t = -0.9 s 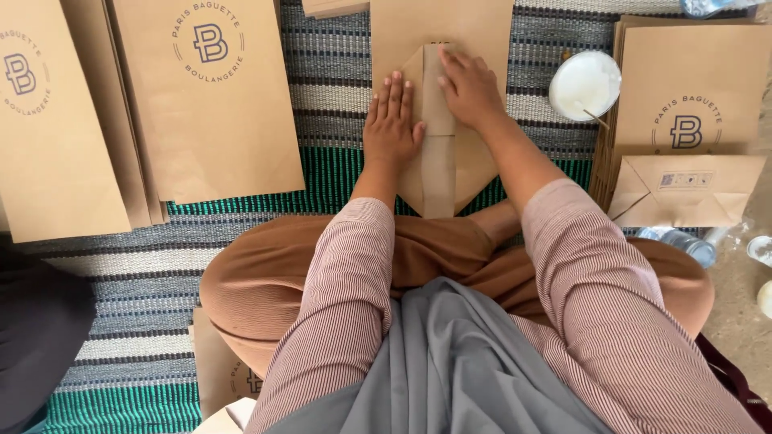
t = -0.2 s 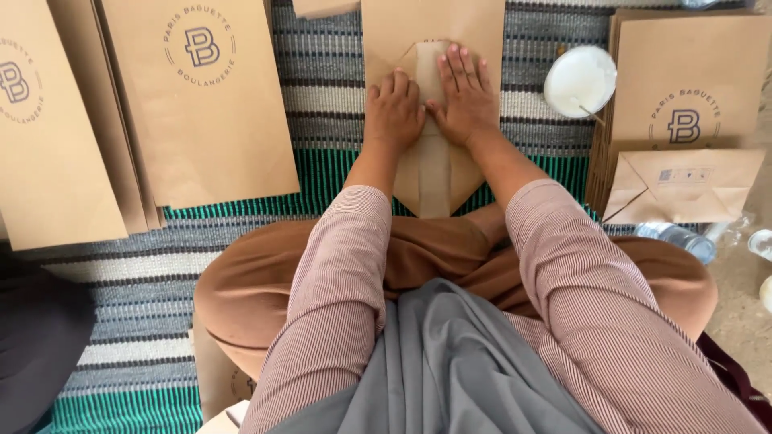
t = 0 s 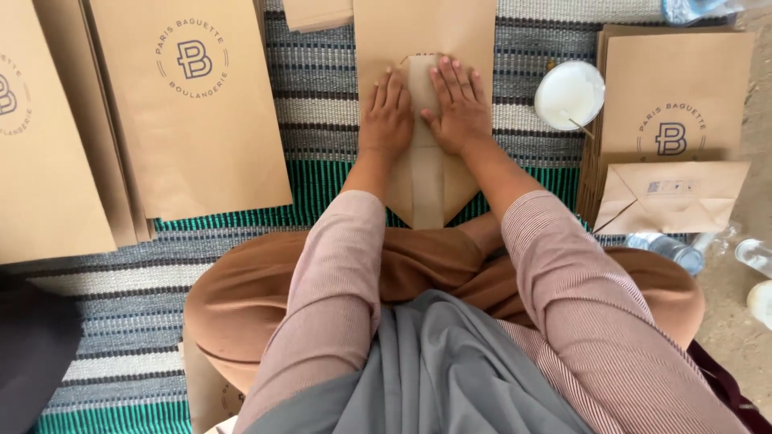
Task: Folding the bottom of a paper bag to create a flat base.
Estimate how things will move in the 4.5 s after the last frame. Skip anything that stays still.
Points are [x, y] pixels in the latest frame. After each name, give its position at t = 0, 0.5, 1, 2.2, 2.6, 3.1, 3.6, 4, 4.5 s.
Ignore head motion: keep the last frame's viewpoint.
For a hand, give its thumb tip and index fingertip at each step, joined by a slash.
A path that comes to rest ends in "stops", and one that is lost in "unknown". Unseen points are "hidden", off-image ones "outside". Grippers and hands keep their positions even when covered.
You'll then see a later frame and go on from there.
brown paper bag with folded bottom: [426, 123] [422, 120] [421, 120] [419, 113] stops
left hand: [410, 105]/[406, 85] [409, 120]/[408, 97] [418, 133]/[404, 94] [415, 142]/[401, 109] [412, 152]/[404, 121] [418, 196]/[402, 124] [415, 207]/[403, 122] stops
right hand: [420, 109]/[434, 66] [420, 107]/[438, 65] [433, 139]/[454, 91] [414, 157]/[426, 110] [425, 149]/[423, 128] [445, 188]/[450, 149] [437, 201]/[448, 148] [437, 201]/[447, 150] [430, 200]/[435, 154]

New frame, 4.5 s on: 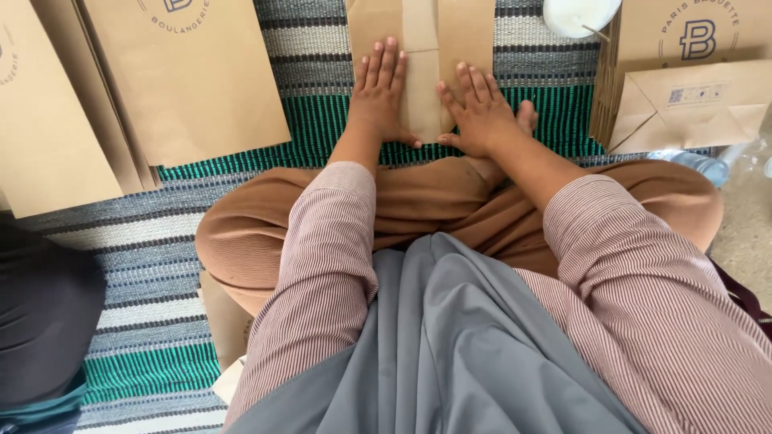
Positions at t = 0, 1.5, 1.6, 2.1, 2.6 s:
brown paper bag with folded bottom: [421, 34] [424, 33] [422, 38] [435, 50] [433, 52]
left hand: [420, 146]/[404, 53] [420, 8]/outside [420, 9]/outside [421, 60]/[406, 17] [422, 70]/[404, 24]
right hand: [437, 135]/[441, 85] outside outside [441, 46]/outside [433, 65]/[457, 9]

